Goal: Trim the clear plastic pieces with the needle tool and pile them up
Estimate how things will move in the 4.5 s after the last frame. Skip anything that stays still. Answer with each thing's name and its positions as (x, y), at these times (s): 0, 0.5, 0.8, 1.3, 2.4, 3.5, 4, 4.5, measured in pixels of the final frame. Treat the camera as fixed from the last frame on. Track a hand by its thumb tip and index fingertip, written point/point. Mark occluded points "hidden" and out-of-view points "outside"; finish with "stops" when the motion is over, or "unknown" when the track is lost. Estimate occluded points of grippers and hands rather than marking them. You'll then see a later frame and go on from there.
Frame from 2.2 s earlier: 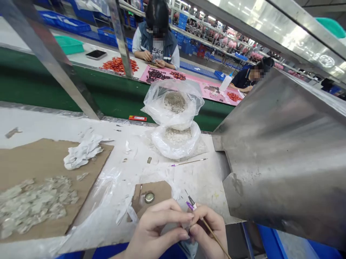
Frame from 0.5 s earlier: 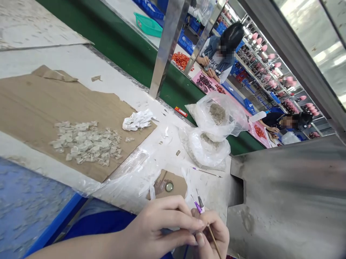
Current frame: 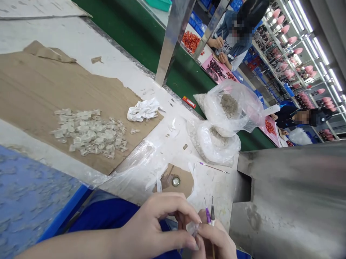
needle tool with wooden handle and purple tip: (214, 223) (203, 208) (192, 215) (192, 212) (214, 205) hidden (203, 217) (201, 213)
clear plastic piece: (192, 228) (181, 202) (161, 179) (166, 180) (183, 202) (183, 200) (183, 213) (184, 213)
left hand: (204, 242)/(203, 230) (179, 205)/(182, 196) (163, 184)/(165, 174) (169, 187)/(172, 176) (189, 216)/(186, 195) (190, 209)/(188, 196) (184, 217)/(193, 208) (183, 223)/(193, 208)

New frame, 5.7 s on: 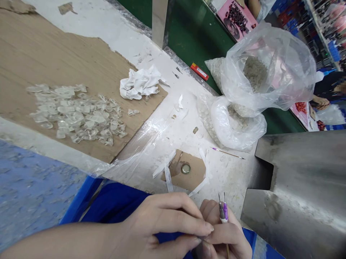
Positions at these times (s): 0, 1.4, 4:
left hand: (196, 238)/(219, 242) (203, 243)/(218, 237) (199, 244)/(223, 243)
right hand: (207, 243)/(194, 243) (208, 244)/(195, 239) (208, 252)/(196, 249)

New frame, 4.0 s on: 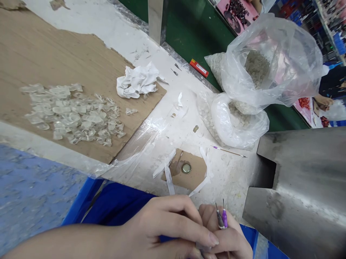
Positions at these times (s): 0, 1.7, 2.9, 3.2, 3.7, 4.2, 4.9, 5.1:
needle tool with wooden handle and purple tip: (227, 241) (222, 208) (210, 212) (229, 212) (264, 255) (257, 255) (252, 253) (246, 253)
clear plastic piece: (204, 248) (176, 186) (169, 174) (188, 186) (201, 219) (199, 220) (200, 217) (194, 211)
left hand: (200, 248)/(225, 249) (181, 189)/(182, 193) (165, 171)/(170, 176) (181, 185)/(196, 190) (208, 225)/(198, 223) (202, 226)/(199, 228) (203, 222)/(205, 217) (192, 212)/(201, 211)
right hand: (209, 257)/(196, 254) (228, 218)/(205, 200) (194, 178)/(190, 177) (202, 181)/(202, 181) (227, 236)/(233, 233) (206, 226)/(224, 230) (207, 229)/(222, 226) (206, 226)/(218, 223)

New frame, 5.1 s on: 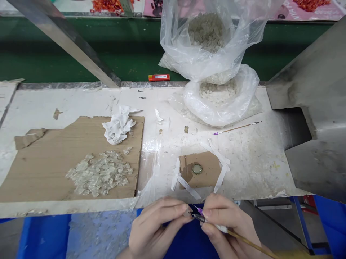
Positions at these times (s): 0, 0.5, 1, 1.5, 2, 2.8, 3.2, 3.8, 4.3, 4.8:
needle tool with wooden handle and purple tip: (246, 241) (262, 212) (250, 201) (255, 209) (259, 227) (259, 231) (260, 228) (257, 230) (260, 229) (260, 230)
clear plastic piece: (188, 212) (186, 209) (177, 202) (181, 204) (188, 214) (189, 216) stops
left hand: (189, 213)/(192, 210) (187, 206)/(192, 208) (177, 197)/(179, 201) (179, 199)/(186, 208) (183, 212)/(193, 217) (187, 219)/(192, 217) (191, 222)/(191, 216) (194, 222)/(191, 215) (197, 221)/(194, 215) (198, 219)/(192, 219)
right hand: (202, 223)/(195, 220) (202, 205)/(199, 210) (206, 177)/(203, 179) (211, 186)/(206, 189) (219, 219)/(211, 218) (210, 221)/(210, 223) (211, 216)/(212, 220) (207, 218)/(206, 221) (212, 219)/(212, 223) (212, 217)/(213, 222)

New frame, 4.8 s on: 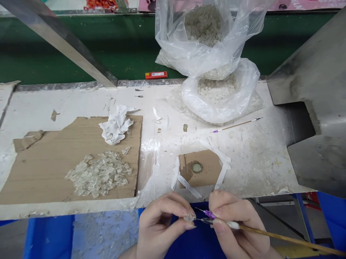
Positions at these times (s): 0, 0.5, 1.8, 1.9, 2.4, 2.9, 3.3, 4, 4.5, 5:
needle tool with wooden handle and purple tip: (262, 232) (260, 232) (238, 151) (236, 150) (229, 221) (214, 230) (199, 239) (200, 232) (228, 204) (226, 207)
clear plastic piece: (189, 219) (189, 218) hidden hidden (174, 209) (171, 223) (171, 235) (166, 237) (165, 223) (159, 208)
right hand: (212, 218)/(212, 225) (209, 219)/(208, 225) (231, 136)/(232, 131) (229, 135)/(230, 130) (207, 210)/(205, 220) unknown

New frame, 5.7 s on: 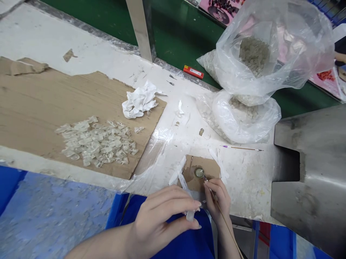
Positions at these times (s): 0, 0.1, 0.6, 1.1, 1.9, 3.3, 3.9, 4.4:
needle tool with wooden handle and purple tip: (222, 214) (221, 214) (265, 250) outside (275, 256) (240, 228) (234, 236) (235, 235)
clear plastic piece: (190, 215) (191, 216) (201, 232) (207, 240) (205, 237) (201, 240) (202, 245) (205, 247)
left hand: (203, 221)/(205, 210) (203, 222)/(206, 211) (208, 246)/(215, 222) (209, 255)/(204, 218) (211, 251)/(204, 226) outside/(210, 234) outside/(209, 231) outside/(214, 235)
right hand: (207, 184)/(201, 185) (207, 184)/(201, 185) (252, 245)/(242, 246) outside (271, 252)/(257, 247) (218, 225)/(215, 224) (207, 249)/(206, 246) (212, 256)/outside

